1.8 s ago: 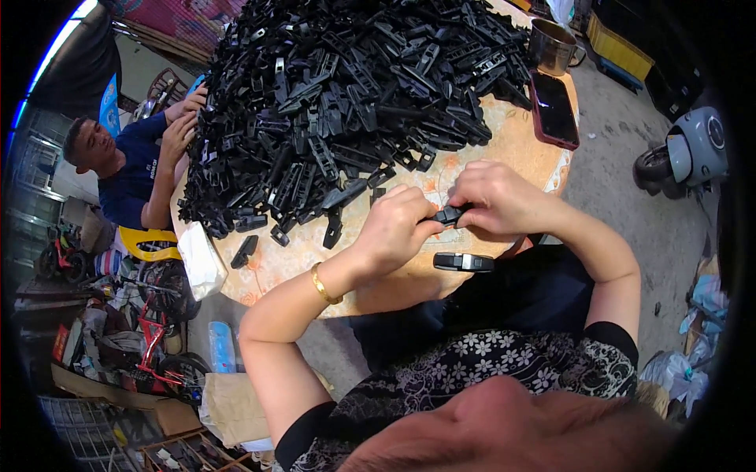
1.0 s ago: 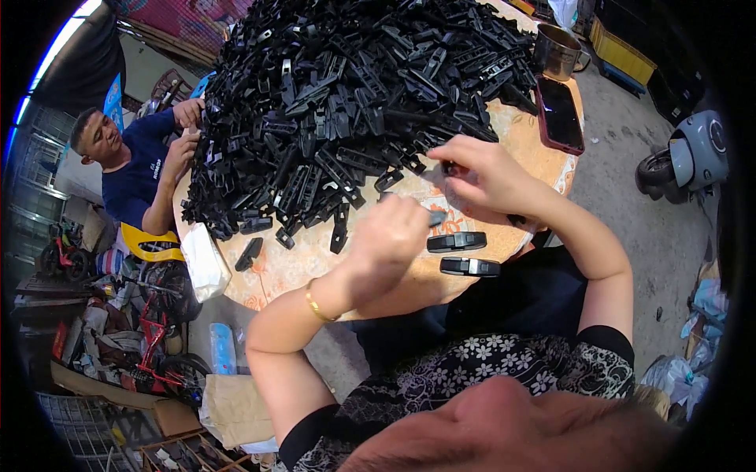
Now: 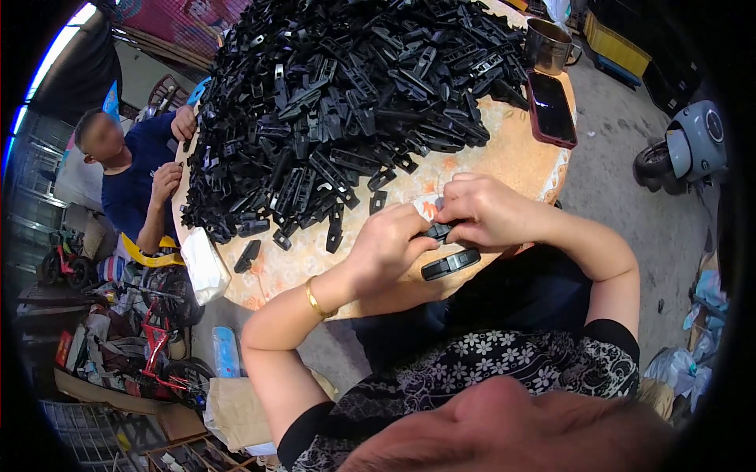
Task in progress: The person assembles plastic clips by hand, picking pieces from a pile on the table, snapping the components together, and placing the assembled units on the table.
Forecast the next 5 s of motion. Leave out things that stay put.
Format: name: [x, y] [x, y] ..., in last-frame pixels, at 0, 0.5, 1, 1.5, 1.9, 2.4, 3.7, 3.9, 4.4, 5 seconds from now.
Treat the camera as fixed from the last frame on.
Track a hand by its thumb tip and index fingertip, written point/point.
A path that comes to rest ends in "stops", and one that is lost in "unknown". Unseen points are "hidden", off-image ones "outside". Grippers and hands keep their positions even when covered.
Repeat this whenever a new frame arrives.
black plastic clip: [438, 230] [449, 262] stops
black plastic clip: hidden hidden [411, 215] [421, 221] [422, 216] [430, 220] [455, 248] stops
black plastic clip: hidden hidden hidden hidden hidden hidden [432, 212] [435, 216] [439, 213] [445, 233]
left hand: [430, 243]/[426, 231] [331, 184]/[337, 164] [417, 200]/[421, 168] [415, 208]/[414, 201] [415, 235]/[410, 223] [424, 230]/[420, 218] [429, 223]/[439, 201] [424, 219]/[435, 198] [429, 228]/[422, 215] [415, 195]/[399, 167]
right hand: [454, 238]/[441, 223] [395, 238]/[383, 226] [475, 183]/[465, 165] [455, 228]/[445, 207] [460, 218]/[451, 198] [445, 229]/[440, 209] [484, 200]/[475, 183] [472, 218]/[462, 199] [471, 214]/[462, 194] [444, 157]/[445, 146]

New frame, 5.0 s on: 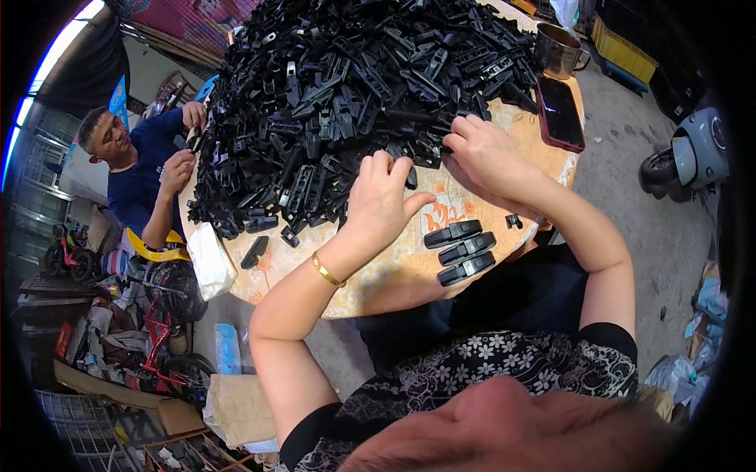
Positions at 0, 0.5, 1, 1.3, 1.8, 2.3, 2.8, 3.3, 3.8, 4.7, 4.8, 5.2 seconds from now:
black plastic clip: hidden [426, 184] [444, 209] [447, 205] [447, 214] [450, 234] [450, 234] [450, 234] [450, 234] hidden hidden hidden
black plastic clip: hidden hidden hidden hidden hidden [449, 169] [445, 188] [439, 206] [442, 208] [469, 265] stops
left hand: [424, 195]/[409, 166] [412, 194]/[411, 180] [435, 221]/[433, 207] [434, 219]/[432, 207] [436, 221]/[433, 210] [440, 208]/[432, 172] [434, 196]/[436, 181] [426, 217]/[426, 203] [434, 220]/[433, 205] [446, 217]/[443, 189] [443, 227]/[438, 206] [430, 218]/[427, 204]
right hand: [453, 158]/[454, 148] [479, 185]/[468, 166] [474, 206]/[462, 189] [478, 207]/[471, 190] [458, 210]/[454, 197] [455, 201]/[451, 192] [488, 150]/[493, 142] [492, 190]/[481, 177] [464, 212]/[463, 193] [462, 214]/[456, 197] [463, 180]/[466, 168] [471, 174]/[469, 165]

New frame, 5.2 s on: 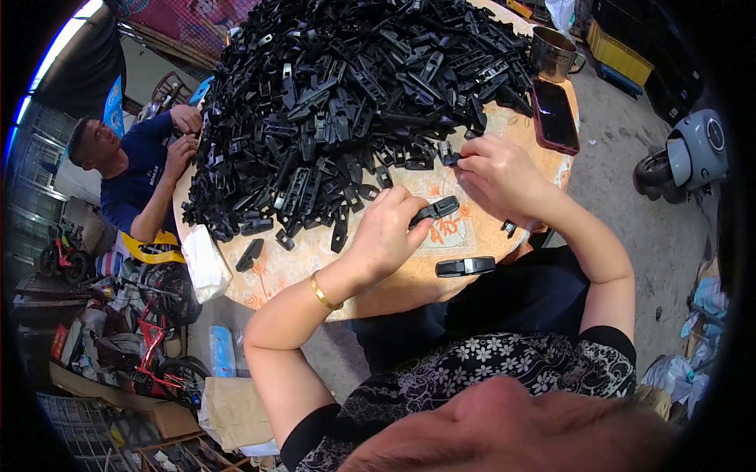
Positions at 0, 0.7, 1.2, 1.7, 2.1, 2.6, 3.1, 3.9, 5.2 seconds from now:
black plastic clip: [435, 211] [440, 212] [445, 243] stops
black plastic clip: hidden hidden hidden [337, 127] [436, 203] [444, 203] [477, 253] stops
black plastic clip: hidden hidden hidden hidden hidden hidden hidden [425, 206] [445, 235]
left hand: [426, 220]/[422, 207] [428, 221]/[421, 210] [410, 186]/[401, 150] [343, 141]/[338, 122] [429, 216]/[431, 193] [426, 216]/[422, 204] [370, 157]/[365, 139] [429, 214]/[435, 191] [364, 149]/[351, 130]
right hand: [466, 177]/[465, 168] [474, 214]/[462, 202] [450, 185]/[442, 172] [470, 169]/[458, 155] [460, 206]/[443, 188] [480, 204]/[472, 188] [467, 188]/[465, 171] [473, 208]/[462, 191] [431, 185]/[430, 168]

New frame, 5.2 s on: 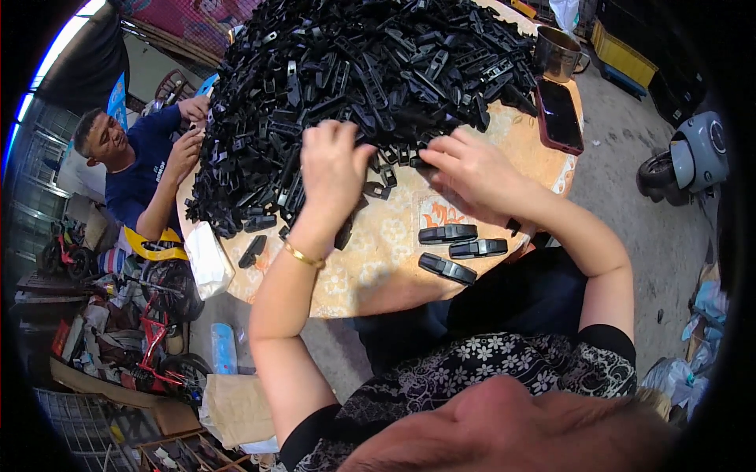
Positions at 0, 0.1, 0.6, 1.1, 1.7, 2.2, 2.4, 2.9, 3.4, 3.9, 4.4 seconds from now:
black plastic clip: hidden hidden [427, 205] [436, 203] [442, 209] [455, 268] stops
black plastic clip: hidden hidden hidden hidden hidden hidden [378, 144] [429, 196] [432, 198] [451, 250] [451, 250]
left hand: [367, 147]/[354, 128] [341, 141]/[331, 123] [406, 198]/[405, 203] [428, 217]/[423, 202] [438, 221]/[432, 209] [353, 158]/[340, 144] [375, 158]/[370, 158] [417, 180]/[408, 168] [417, 212]/[409, 202] [389, 164]/[375, 152] [349, 149]/[338, 134]
right hand: [434, 184]/[434, 166] [432, 176]/[429, 160] [481, 179]/[459, 153] [453, 209]/[439, 192] [456, 218]/[449, 202] [434, 184]/[424, 169] [474, 189]/[464, 173] [485, 194]/[472, 177] [460, 197]/[451, 183] [441, 195]/[435, 183] [439, 165]/[428, 149]

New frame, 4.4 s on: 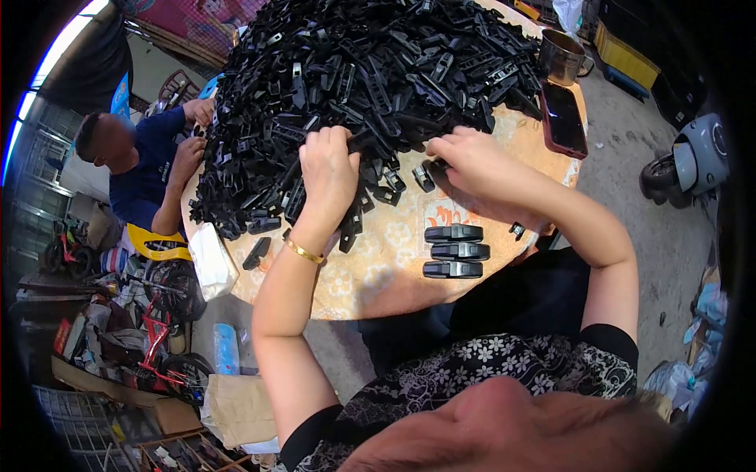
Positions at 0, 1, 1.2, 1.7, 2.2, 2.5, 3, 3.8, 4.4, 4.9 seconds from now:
black plastic clip: hidden [438, 205] [452, 203] [449, 212] [459, 244] stops
black plastic clip: hidden hidden hidden hidden [339, 140] [428, 200] [443, 216] [458, 230] stops
left hand: [356, 151]/[345, 136] [438, 228]/[441, 213] [443, 222]/[440, 209] [436, 226]/[427, 216] [338, 152]/[328, 138] [409, 200]/[422, 187] [431, 232]/[424, 220] [382, 173]/[365, 160] [442, 217]/[436, 205] [432, 219]/[423, 210]
right hand: [445, 167]/[435, 152] [472, 232]/[460, 213] [474, 201]/[464, 178] [456, 228]/[450, 206] [438, 183]/[438, 162] [476, 166]/[467, 159] [477, 199]/[473, 176] [463, 131]/[458, 119] [474, 190]/[463, 176] [470, 208]/[462, 192]

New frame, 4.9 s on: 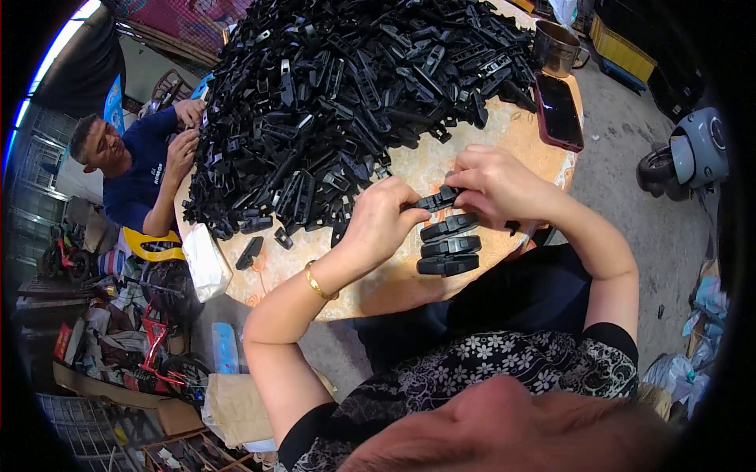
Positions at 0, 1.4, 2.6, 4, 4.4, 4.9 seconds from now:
black plastic clip: [435, 201] [452, 234] [452, 234] hidden hidden hidden
black plastic clip: hidden [441, 206] [466, 261] stops
black plastic clip: hidden hidden [441, 205] [460, 241] stops
black plastic clip: hidden hidden hidden [430, 170] [434, 199] [429, 202]
left hand: [424, 216]/[414, 207] [439, 229]/[451, 206] [430, 221]/[421, 207] [438, 196]/[427, 166] [433, 217]/[424, 194] [421, 215]/[412, 204]
right hand: [462, 203]/[454, 188] [461, 185]/[456, 168] [478, 206]/[474, 192] [437, 165]/[428, 154] [480, 122]/[476, 105] [457, 198]/[445, 184]

